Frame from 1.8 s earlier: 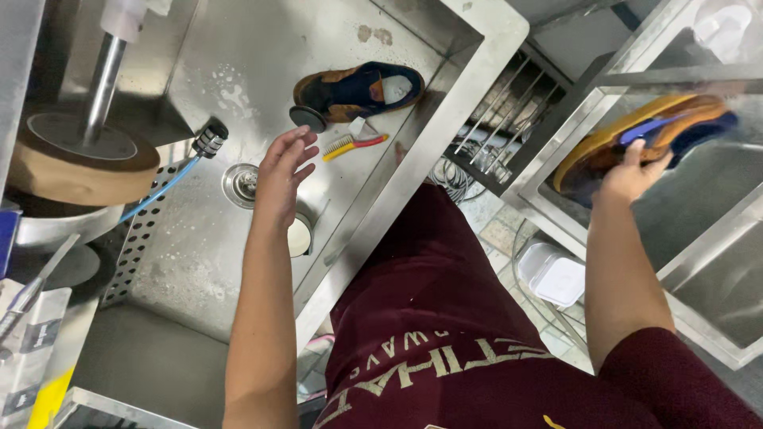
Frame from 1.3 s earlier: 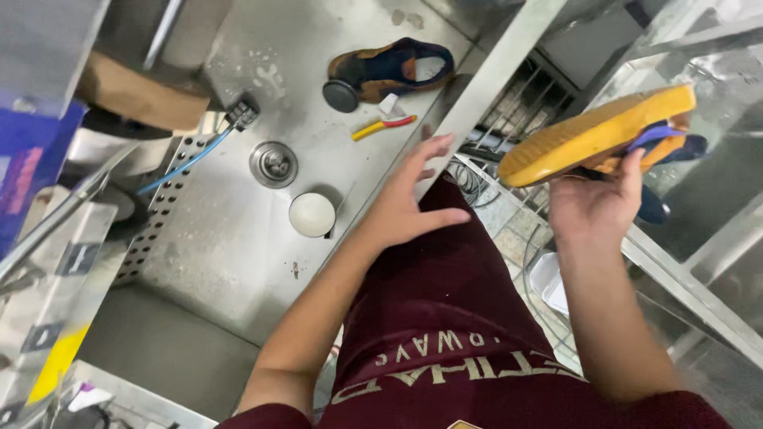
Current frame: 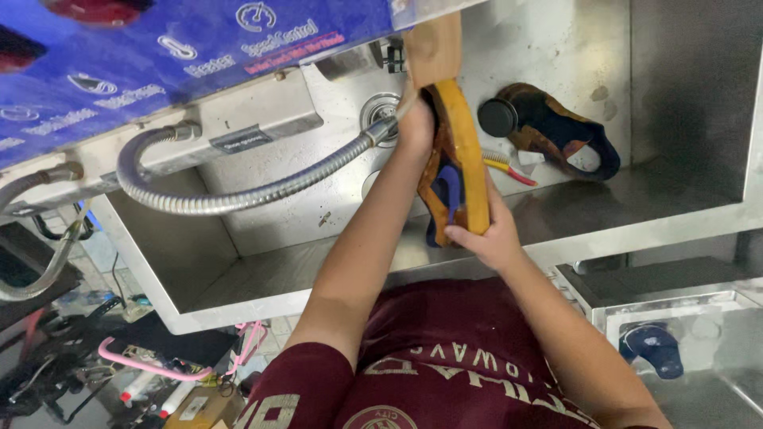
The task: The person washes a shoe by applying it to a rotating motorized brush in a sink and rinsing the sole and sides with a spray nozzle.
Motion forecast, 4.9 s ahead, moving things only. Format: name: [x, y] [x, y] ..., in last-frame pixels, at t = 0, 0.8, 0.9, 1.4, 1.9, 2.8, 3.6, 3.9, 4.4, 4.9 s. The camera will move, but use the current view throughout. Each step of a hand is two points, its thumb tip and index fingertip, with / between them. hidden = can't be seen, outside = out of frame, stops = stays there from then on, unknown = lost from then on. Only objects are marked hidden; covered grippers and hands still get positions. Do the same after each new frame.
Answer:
brown and navy sneaker with yellow sole: [455, 164] [447, 137] [441, 155] [436, 139] [437, 166] [433, 138] [432, 124] [430, 140] [421, 112] [443, 147]
left hand: [407, 67]/[443, 67] [418, 49]/[429, 51] [403, 56]/[428, 60] [395, 46]/[416, 44] [393, 63]/[417, 65] [407, 44]/[406, 40] [397, 45]/[413, 50] [381, 50]/[410, 56] [399, 26]/[410, 30] [419, 66]/[430, 65]
right hand: [449, 230]/[482, 160] [438, 167]/[459, 107] [435, 190]/[463, 126] [427, 177]/[446, 126] [430, 210]/[456, 148] [420, 169]/[445, 107] [424, 142]/[437, 91] [423, 158]/[437, 99] [411, 125]/[425, 79] [433, 172]/[463, 101]

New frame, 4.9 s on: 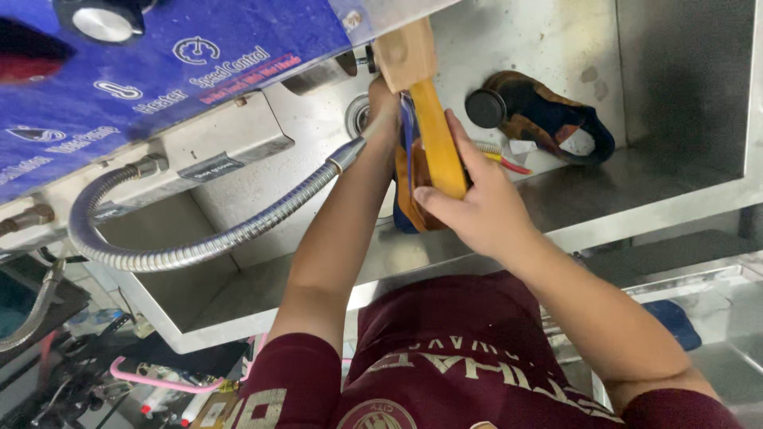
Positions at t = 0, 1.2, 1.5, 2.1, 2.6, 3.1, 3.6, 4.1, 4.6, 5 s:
brown and navy sneaker with yellow sole: [429, 145] [398, 109] [402, 120] [522, 273] [546, 373] [606, 232] [498, 179] [491, 113] [497, 120] [490, 92]
left hand: [399, 58]/[411, 56] [361, 38]/[375, 55] [351, 41]/[381, 48] [450, 276]/[420, 222] [552, 419]/[546, 349] [527, 301]/[520, 219] [509, 222]/[485, 176] [497, 105]/[485, 91] [523, 136]/[482, 111] [510, 91]/[475, 72]
right hand: [415, 184]/[443, 101] [387, 125]/[393, 79] [394, 160]/[412, 83] [556, 362]/[550, 275] outside/[593, 417] [690, 259]/outside [514, 108]/[509, 75] [501, 15]/[484, 9] [504, 29]/[489, 6] outside

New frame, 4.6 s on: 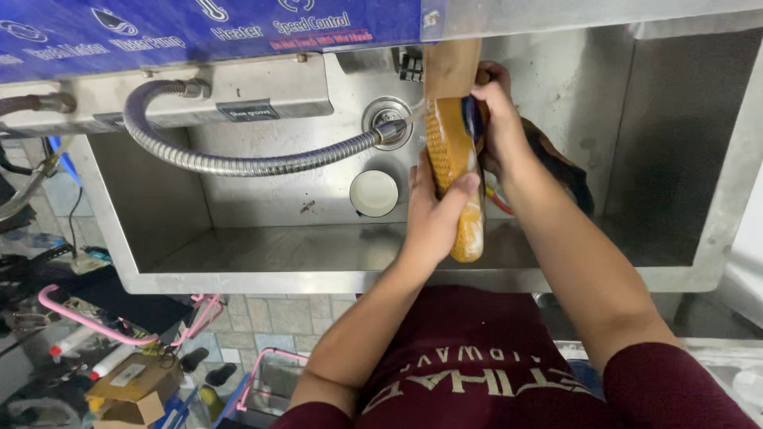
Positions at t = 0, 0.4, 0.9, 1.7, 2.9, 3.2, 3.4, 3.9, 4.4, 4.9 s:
brown and navy sneaker with yellow sole: [458, 161] [459, 137] [466, 158] [458, 144] [529, 285] [537, 333] [530, 314] [516, 249] [493, 262] [463, 212]
left hand: [472, 178]/[447, 150] [470, 140]/[449, 117] [481, 169]/[454, 138] [470, 156]/[460, 134] [513, 341]/[487, 236] [516, 400]/[513, 283] [520, 407]/[524, 292] [503, 325]/[487, 219] [438, 281]/[500, 228] [448, 171]/[450, 129]
right hand: [480, 89]/[475, 67] [484, 51]/[474, 42] [492, 79]/[480, 68] [498, 58]/[493, 43] [490, 316]/[615, 319] [497, 375]/[598, 361] [522, 363]/[580, 372] [494, 329]/[516, 308] [556, 311]/[511, 226] [473, 280]/[494, 199]

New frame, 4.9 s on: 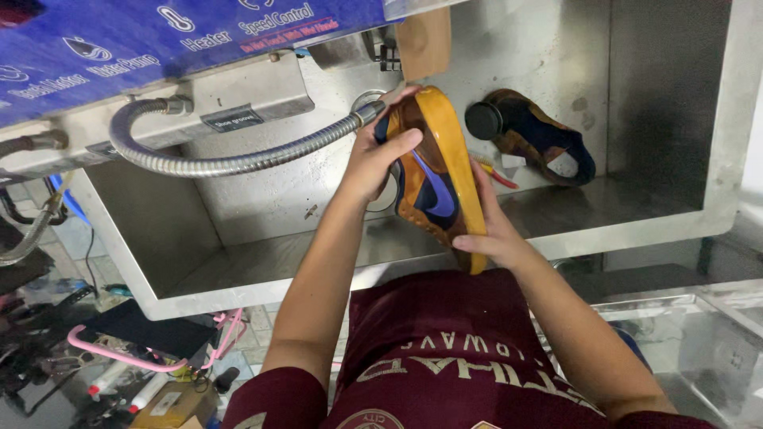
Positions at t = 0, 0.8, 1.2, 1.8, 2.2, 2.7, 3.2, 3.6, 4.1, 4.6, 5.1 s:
brown and navy sneaker with yellow sole: [438, 176] [420, 121] [419, 142] [413, 126] [414, 102] [398, 116] [415, 110] [416, 140] [499, 215] [561, 285] [563, 271]
left hand: [414, 135]/[411, 93] [373, 42]/[383, 44] [379, 65]/[396, 61] [367, 56]/[385, 44] [367, 39]/[386, 31] [344, 53]/[362, 45] [366, 45]/[382, 39] [369, 55]/[386, 50] [497, 234]/[460, 107] [536, 242]/[551, 180] [555, 267]/[509, 194]
right hand: [457, 244]/[471, 160] [424, 142]/[443, 82] [425, 170]/[451, 102] [410, 137]/[439, 86] [414, 105]/[436, 64] [407, 104]/[414, 71] [427, 107]/[436, 75] [427, 147]/[441, 98] [493, 318]/[535, 219] [562, 375]/[603, 277] [583, 361]/[619, 256]

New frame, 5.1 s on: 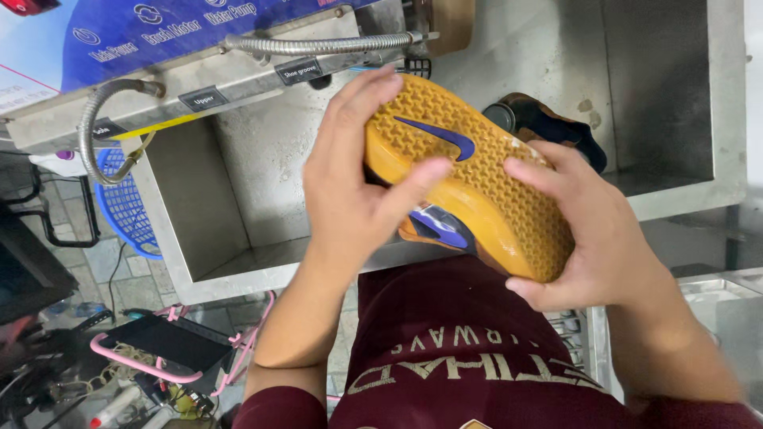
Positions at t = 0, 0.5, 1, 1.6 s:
brown and navy sneaker with yellow sole: [465, 179] [493, 183] [537, 170] [505, 166]
left hand: [452, 169]/[390, 92] [396, 188]/[356, 138] [455, 236]/[425, 152] [491, 193]/[467, 117]
right hand: [510, 284]/[517, 166] [661, 232]/[591, 129] [588, 217]/[626, 86] [504, 231]/[527, 115]

